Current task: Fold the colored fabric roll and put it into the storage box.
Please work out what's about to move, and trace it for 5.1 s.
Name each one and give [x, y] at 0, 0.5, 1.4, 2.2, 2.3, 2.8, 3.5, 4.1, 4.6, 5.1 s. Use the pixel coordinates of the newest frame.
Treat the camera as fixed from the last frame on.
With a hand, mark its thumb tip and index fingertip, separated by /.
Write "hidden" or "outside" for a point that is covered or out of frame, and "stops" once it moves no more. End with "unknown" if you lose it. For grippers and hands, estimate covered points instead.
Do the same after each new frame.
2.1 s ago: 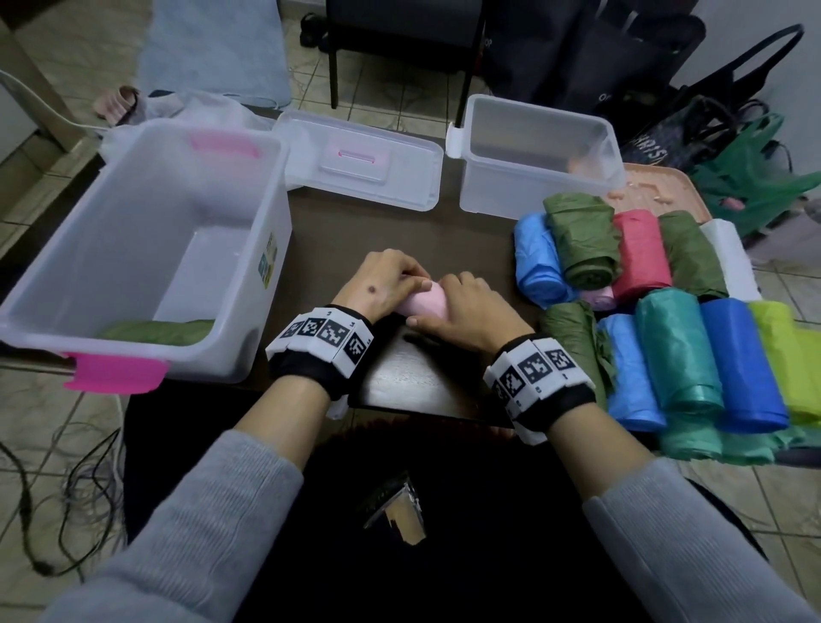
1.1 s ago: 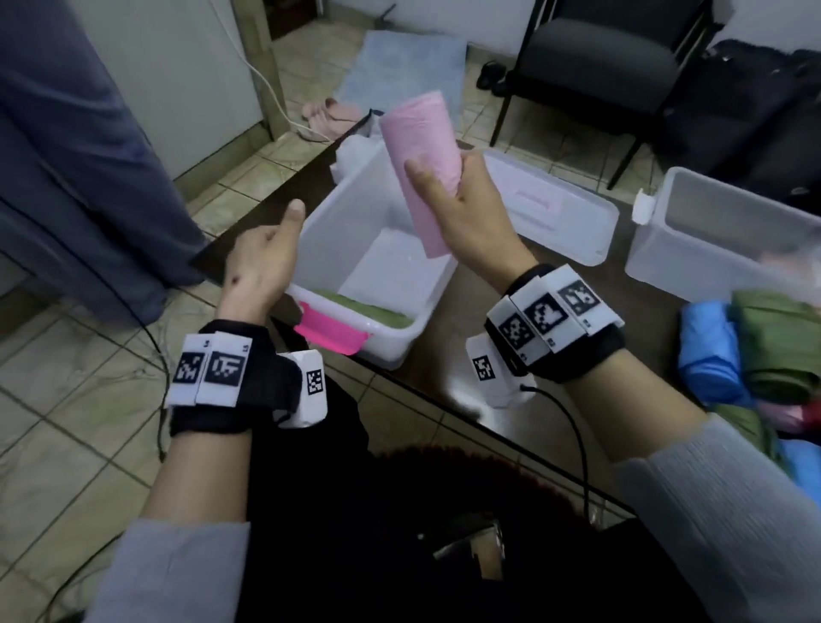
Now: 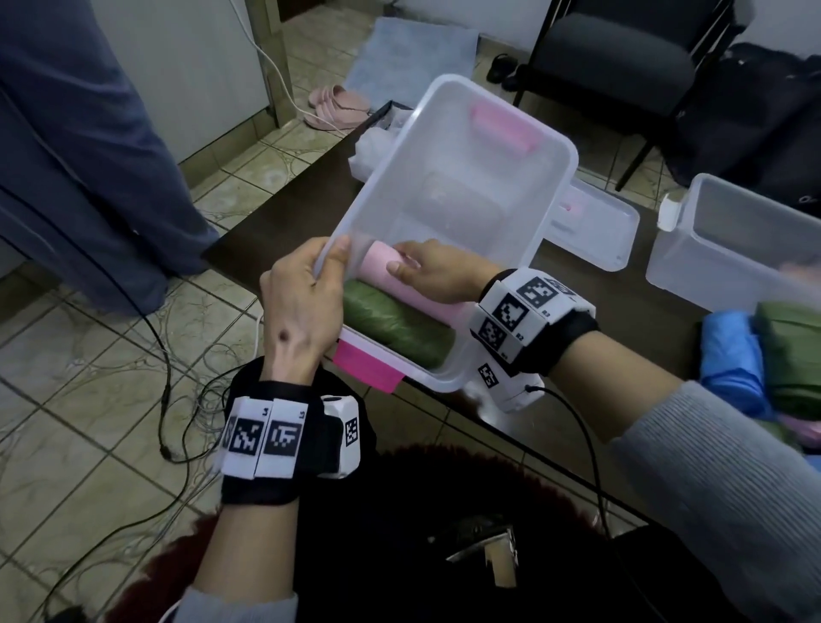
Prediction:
large clear storage box with pink latches: [443, 231] [430, 241] [423, 246] stops
olive green fabric roll: [792, 356] [792, 356] [792, 356] [815, 343] outside [643, 334] [608, 326] [598, 334] [590, 359] [585, 366]
left hand: [339, 228]/[350, 251] [345, 218]/[345, 230] [629, 340]/[618, 304] [616, 407]/[588, 359] [617, 407]/[587, 359] [603, 401]/[586, 357] [590, 306]/[583, 309] [607, 213]/[610, 227] [620, 353]/[626, 324] [600, 360]/[625, 328]
right hand: [391, 259]/[400, 246] [498, 239]/[497, 236] [756, 323]/[773, 307] [796, 343]/outside [809, 330]/outside [622, 340]/[670, 344] [697, 359]/[670, 355] [594, 409]/[594, 361] [571, 431]/[593, 368] [573, 427]/[585, 368]

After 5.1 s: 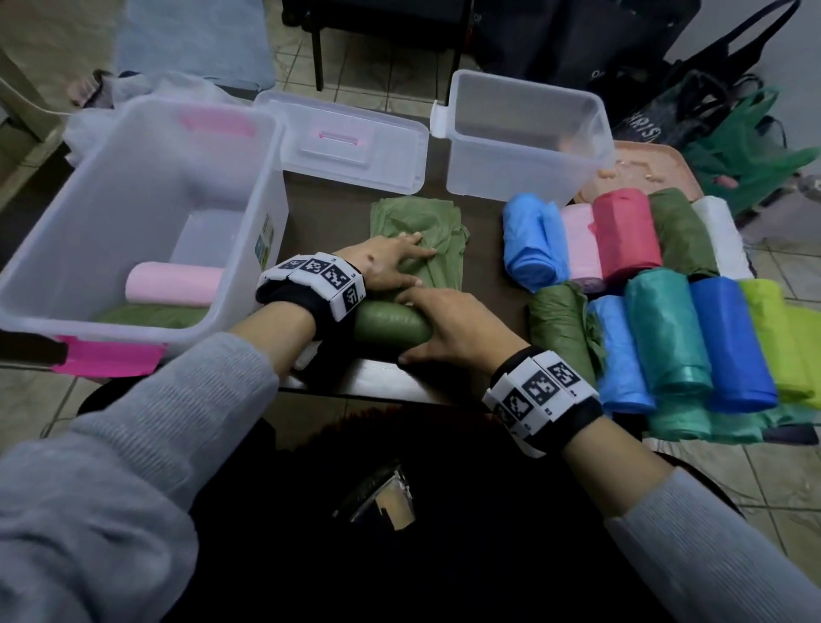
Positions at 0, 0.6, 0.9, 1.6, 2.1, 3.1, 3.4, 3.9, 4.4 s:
olive green fabric roll: [405, 295] [412, 289] [417, 278] [419, 287] [417, 280] [415, 300] [418, 300] [416, 288] [407, 310]
left hand: [416, 284]/[433, 245] [388, 282]/[409, 276] [394, 326]/[402, 275] [388, 305]/[405, 272] [391, 311]/[410, 269] [398, 305]/[406, 278] [401, 293]/[412, 269] [397, 303]/[418, 266] [405, 278]/[415, 248]
right hand: [397, 359]/[398, 298] [405, 326]/[411, 282] [407, 298]/[418, 271] [415, 328]/[420, 290] [421, 308]/[422, 272] [416, 313]/[419, 291] [419, 296]/[431, 295] [395, 298]/[413, 290] [397, 330]/[424, 289]

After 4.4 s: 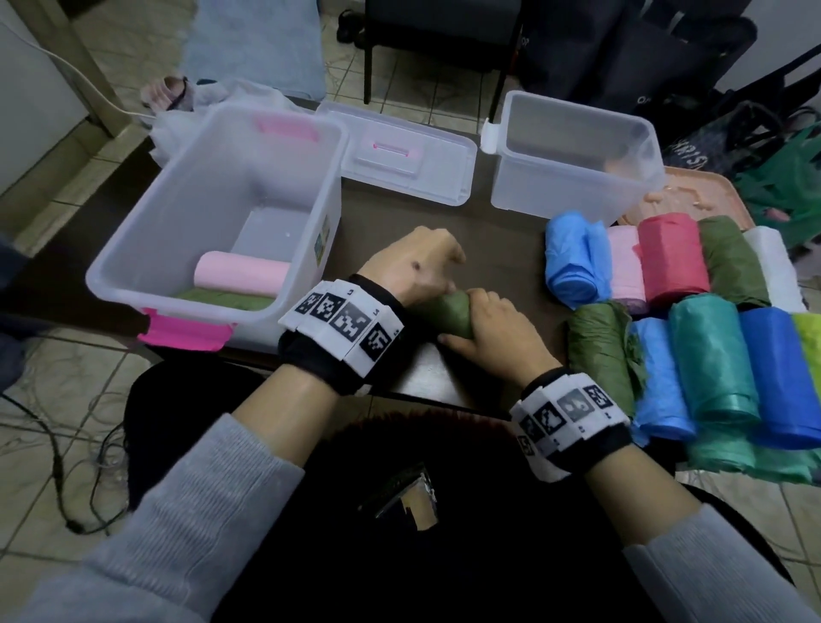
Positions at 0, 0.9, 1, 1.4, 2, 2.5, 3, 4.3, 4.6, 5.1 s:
large clear storage box with pink latches: [228, 226] [239, 228] [237, 222] [257, 206] [254, 205] [254, 204] [263, 208] [252, 223] stops
olive green fabric roll: [449, 315] [235, 113] [223, 124] [260, 173] [273, 221] [270, 229] [274, 239] stops
light blue fabric roll: [577, 258] [577, 258] [577, 258] [577, 258] [577, 258] [577, 258] [577, 258] [570, 246] [495, 263] [465, 297]
left hand: [451, 284]/[462, 256] [113, 218]/[143, 249] [109, 215]/[142, 240] [118, 225]/[144, 236] [123, 220]/[146, 230] [123, 213]/[149, 229] [139, 196]/[154, 207] [448, 321]/[429, 290] [442, 324]/[421, 290] [435, 279]/[409, 277]
right hand: [437, 333]/[465, 297] [245, 152]/[278, 97] [245, 160]/[270, 103] [271, 206]/[298, 152] [242, 194]/[287, 179] [252, 209]/[273, 200] [322, 193]/[314, 194] [569, 256]/[598, 238] [486, 289]/[492, 243] [482, 329]/[466, 305]

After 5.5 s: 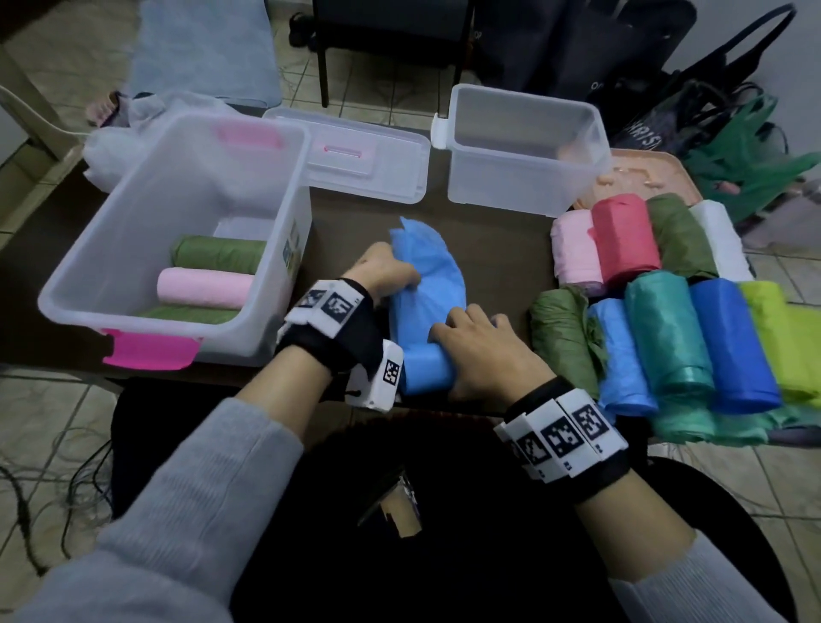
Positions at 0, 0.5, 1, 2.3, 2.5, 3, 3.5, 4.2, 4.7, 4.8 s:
light blue fabric roll: [425, 315] [430, 321] [418, 310] [421, 314] [418, 314] [424, 302] [425, 293] [427, 284] [422, 320] [423, 317]
left hand: [423, 287]/[411, 274] [436, 225]/[450, 205] [449, 301]/[449, 264] [415, 346]/[418, 341] [414, 339]/[416, 337] [424, 312]/[424, 305] [418, 302]/[420, 295] [418, 312]/[410, 279] [421, 318]/[407, 322] [418, 310]/[407, 317]
right hand: [439, 379]/[428, 338] [434, 392]/[421, 354] [433, 375]/[410, 343] [411, 395]/[425, 342] [416, 397]/[429, 325] [433, 349]/[428, 320] [437, 316]/[440, 294] [436, 320]/[435, 288] [437, 346]/[438, 311] [434, 359]/[437, 313]

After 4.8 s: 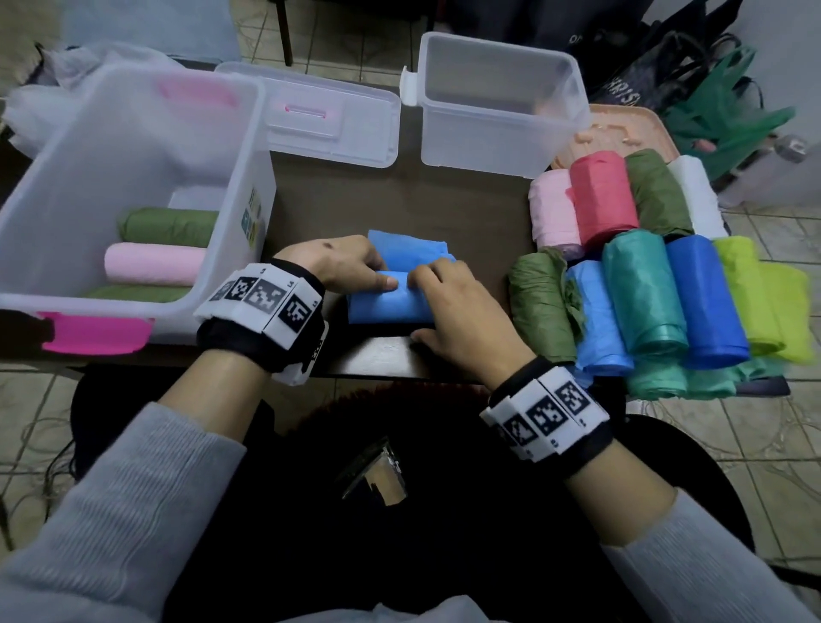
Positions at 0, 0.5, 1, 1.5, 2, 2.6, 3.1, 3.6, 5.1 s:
large clear storage box with pink latches: [135, 207] [135, 207] [135, 207] [135, 207] [135, 207] [164, 203] [184, 186] [189, 187] [215, 208]
light blue fabric roll: [395, 286] [388, 281] [384, 283] [383, 294] [362, 256] [107, 55] [207, 141] [213, 158] [224, 193]
left hand: [393, 280]/[382, 288] [381, 280]/[387, 259] [381, 278]/[388, 259] [382, 276]/[394, 261] [29, 118]/[28, 104] [0, 207]/[36, 216] [1, 221]/[29, 213] [1, 225]/[26, 216] [58, 196]/[73, 200]
right hand: [411, 330]/[413, 283] [399, 313]/[407, 272] [372, 318]/[405, 269] [369, 311]/[400, 274] [338, 243]/[366, 270] [68, 35]/[142, 81] [174, 151]/[224, 117] [173, 153]/[217, 132] [285, 164]/[274, 161]

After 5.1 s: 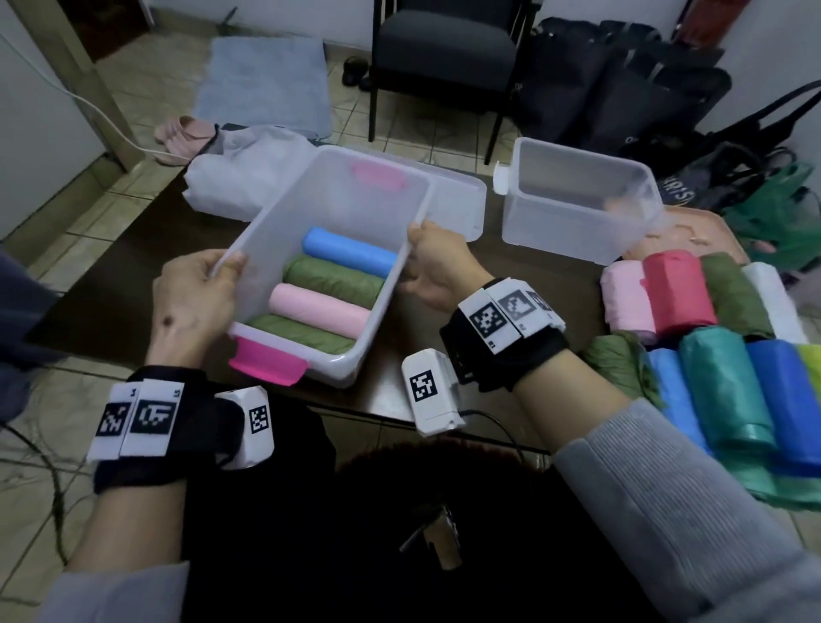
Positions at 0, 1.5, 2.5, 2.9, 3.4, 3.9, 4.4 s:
large clear storage box with pink latches: [336, 263] [303, 264] stops
teal fabric roll: [726, 390] [710, 347] [521, 316] [498, 335] [504, 368] [501, 340] [486, 361]
left hand: [241, 246]/[243, 249] [511, 369]/[492, 336] [430, 351]/[423, 323] [434, 312]/[425, 299] [507, 347]/[477, 332] [511, 286]/[498, 286] [503, 339]/[502, 300]
right hand: [406, 237]/[404, 235] [704, 360]/[752, 354] [500, 316]/[493, 305] [478, 370]/[491, 316] [507, 408]/[494, 365] [502, 409]/[487, 361] [497, 418]/[483, 371]

